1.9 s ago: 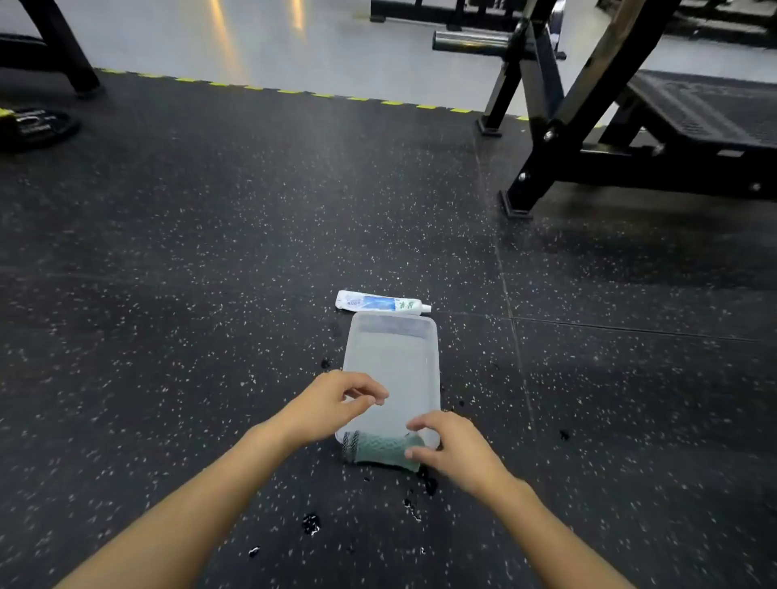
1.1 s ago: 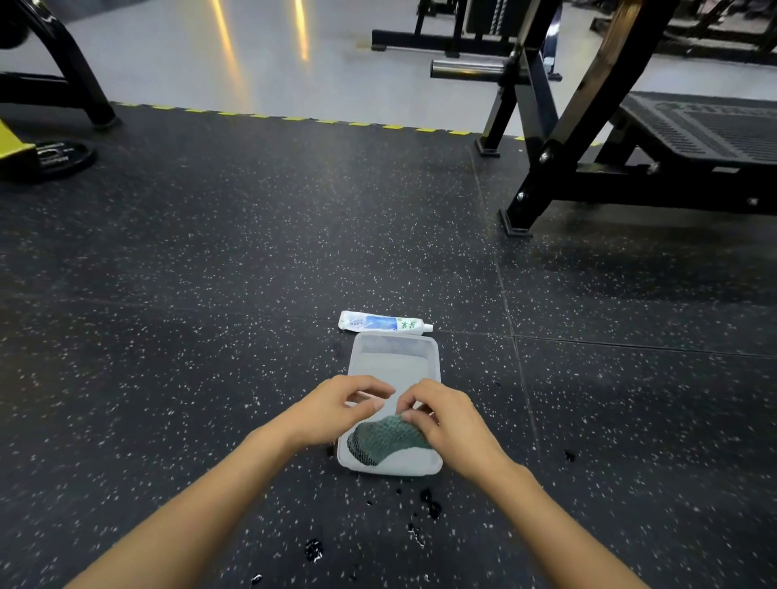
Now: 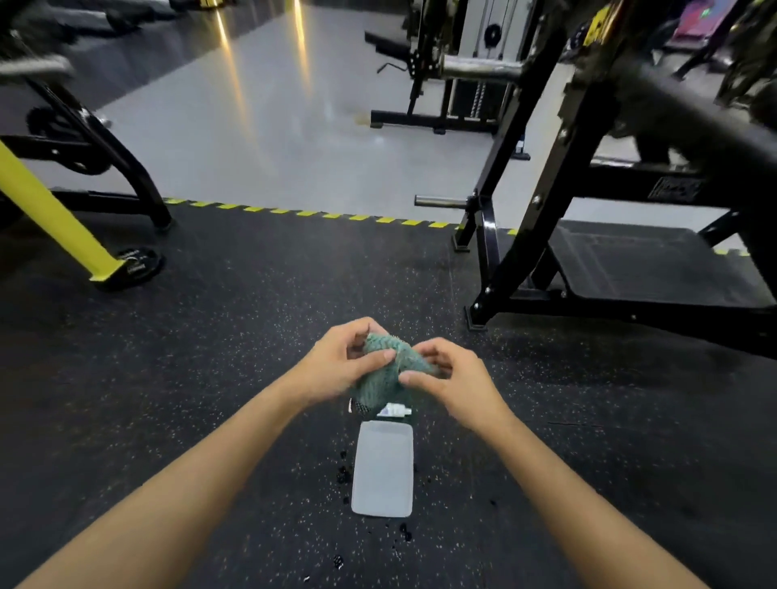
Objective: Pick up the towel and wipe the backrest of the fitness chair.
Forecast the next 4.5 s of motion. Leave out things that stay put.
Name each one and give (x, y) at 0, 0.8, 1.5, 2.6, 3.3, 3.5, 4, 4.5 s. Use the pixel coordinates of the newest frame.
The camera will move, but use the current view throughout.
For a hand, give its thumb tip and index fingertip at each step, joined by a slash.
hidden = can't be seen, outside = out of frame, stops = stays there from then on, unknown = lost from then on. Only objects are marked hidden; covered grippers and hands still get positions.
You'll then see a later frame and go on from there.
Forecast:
green towel: (388, 372) outside hidden outside outside outside outside outside
right hand: (397, 376)/(406, 361) outside unknown

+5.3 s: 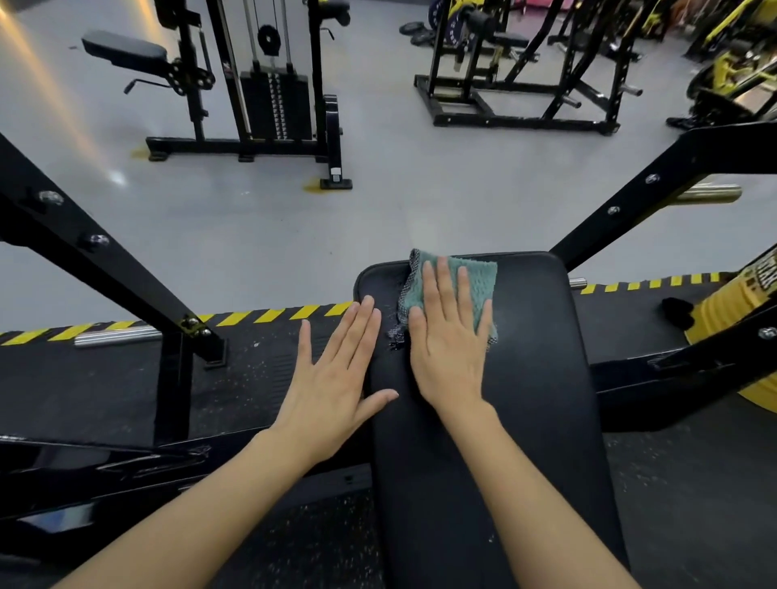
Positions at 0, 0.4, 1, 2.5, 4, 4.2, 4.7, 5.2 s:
green towel: (449, 299) (445, 306) (456, 303) (465, 317) (457, 344) (425, 404) (416, 366) (419, 421)
left hand: (392, 387)/(369, 315) (396, 373)/(384, 301) (401, 346)/(404, 292) (399, 347)/(404, 292) (387, 344)/(405, 296) (377, 339)/(405, 298) (368, 336)/(403, 297) (377, 340)/(401, 294)
right hand: (420, 305)/(433, 261) (410, 310)/(436, 271) (420, 313)/(435, 271) (435, 333)/(444, 290) (425, 359)/(439, 315) (392, 427)/(404, 377) (382, 375)/(401, 329) (389, 433)/(403, 383)

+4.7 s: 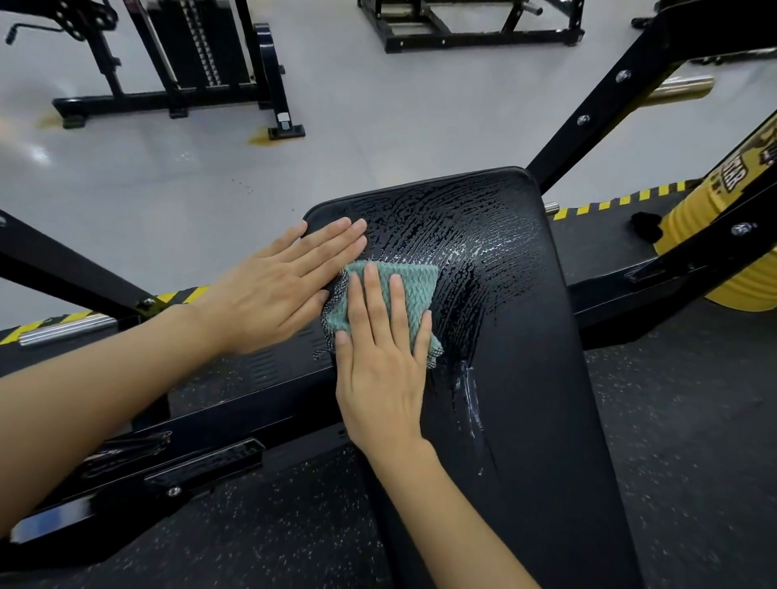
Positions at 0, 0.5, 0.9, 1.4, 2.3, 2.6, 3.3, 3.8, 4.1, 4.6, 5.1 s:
green towel: (384, 312) (394, 369) (455, 280) (458, 361) (512, 335) (536, 290) (535, 268) (476, 376) (542, 333) (476, 396) (568, 341)
left hand: (326, 287)/(359, 237) (336, 290)/(356, 234) (357, 305)/(378, 247) (398, 342)/(420, 286) (400, 342)/(419, 284) (399, 341)/(419, 284) (397, 341)/(419, 285) (397, 342)/(419, 285) (402, 344)/(425, 287) (427, 336)/(460, 285) (438, 340)/(479, 291)
right hand: (347, 327)/(361, 273) (363, 387)/(372, 333) (424, 290)/(443, 244) (429, 379)/(439, 329) (486, 353)/(495, 304) (512, 304)/(529, 262) (510, 283)/(531, 243) (437, 401)/(462, 351) (510, 340)/(545, 307) (436, 404)/(474, 369) (543, 325)/(586, 315)

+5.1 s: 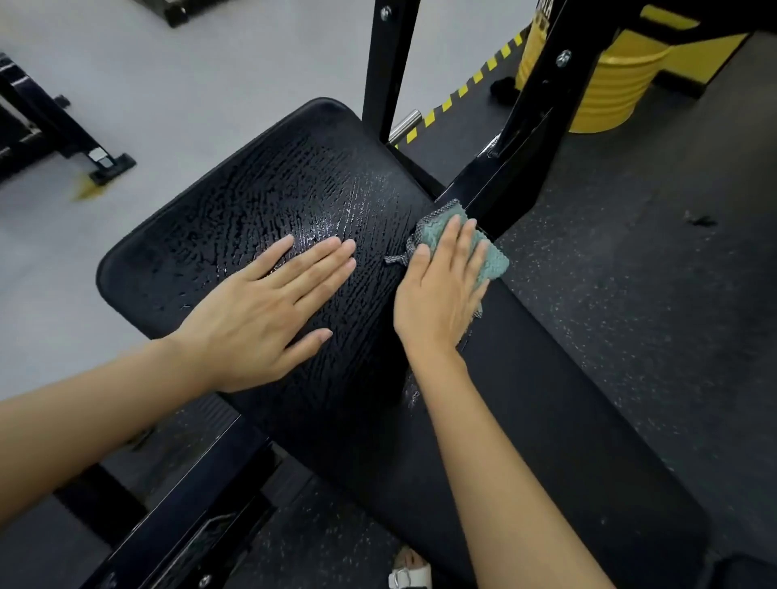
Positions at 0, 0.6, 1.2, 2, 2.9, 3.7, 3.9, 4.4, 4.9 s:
green towel: (456, 250) (510, 326) (470, 291) (432, 354) (356, 450) (349, 406) (370, 375) (446, 299) (426, 365)
right hand: (427, 248)/(461, 216) (482, 329)/(512, 296) (443, 304)/(468, 265) (398, 375)/(424, 330) (317, 484)/(336, 424) (301, 435)/(329, 377) (334, 396)/(358, 341) (413, 315)/(438, 273) (396, 383)/(417, 334)

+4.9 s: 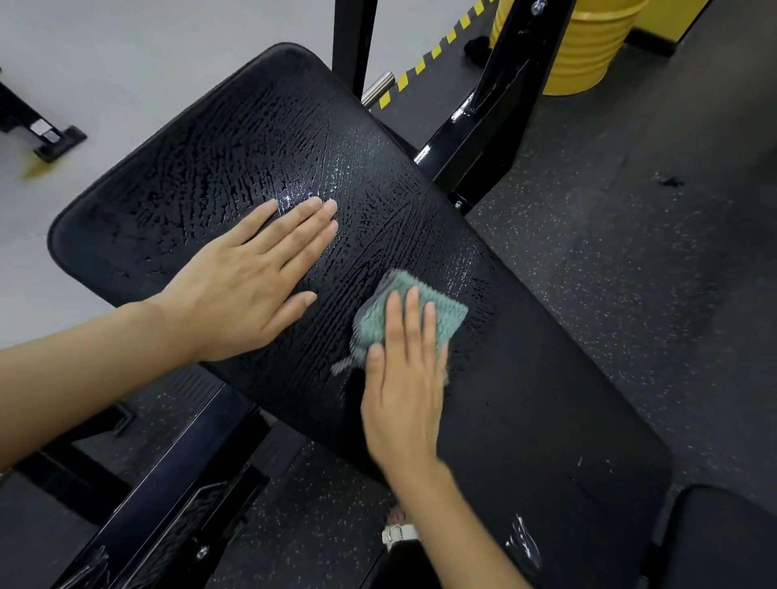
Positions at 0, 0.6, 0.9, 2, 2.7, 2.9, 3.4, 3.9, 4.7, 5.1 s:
green towel: (409, 323) (457, 368) (464, 354) (528, 321) (544, 338) (528, 328) (500, 354) (458, 361) (457, 422) (455, 460)
left hand: (315, 285)/(328, 212) (353, 288)/(364, 218) (374, 290)/(386, 222) (414, 294)/(426, 230) (416, 294)/(428, 230) (415, 294)/(429, 229) (417, 298)/(430, 234) (411, 312)/(428, 251) (399, 347)/(419, 285) (395, 360)/(416, 299)
right hand: (380, 342)/(398, 293) (428, 392)/(449, 345) (439, 372)/(456, 325) (502, 319)/(528, 291) (523, 350)/(540, 315) (503, 336)/(524, 302) (473, 373)/(491, 330) (423, 372)/(451, 331) (421, 438)/(447, 392) (437, 488)/(448, 435)

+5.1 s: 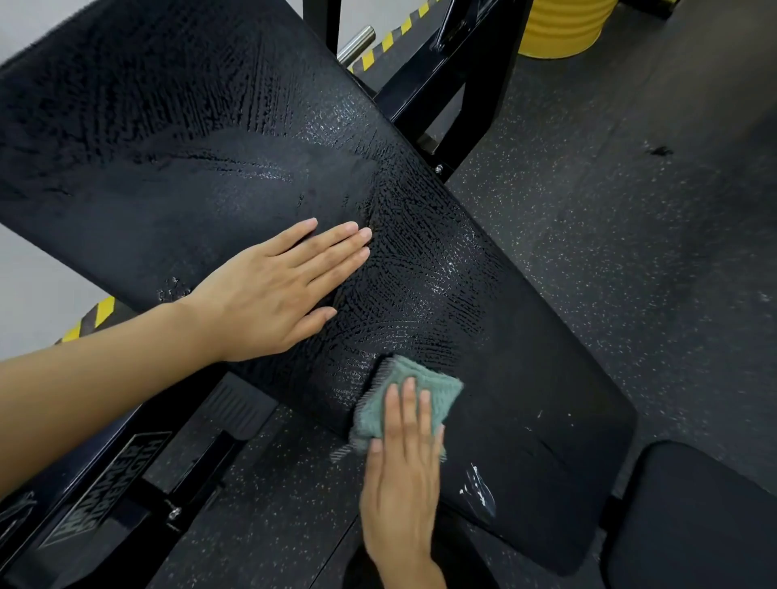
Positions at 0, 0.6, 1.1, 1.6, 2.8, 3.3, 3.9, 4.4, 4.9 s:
green towel: (406, 407) (344, 382) (480, 329) (439, 388) (506, 277) (495, 356) (519, 289) (530, 298) (552, 331)
left hand: (339, 301)/(363, 238) (339, 302)/(365, 239) (351, 301)/(377, 238) (388, 298)/(405, 236) (443, 294)/(457, 237) (448, 292)/(461, 235) (451, 292)/(462, 236) (458, 296)/(469, 238) (463, 300)/(476, 243)
right hand: (386, 434)/(399, 383) (323, 408)/(338, 357) (461, 341)/(483, 306) (414, 413)/(428, 364) (487, 294)/(501, 255) (470, 381)/(484, 336) (502, 311)/(514, 271) (505, 302)/(526, 272) (533, 342)/(551, 311)

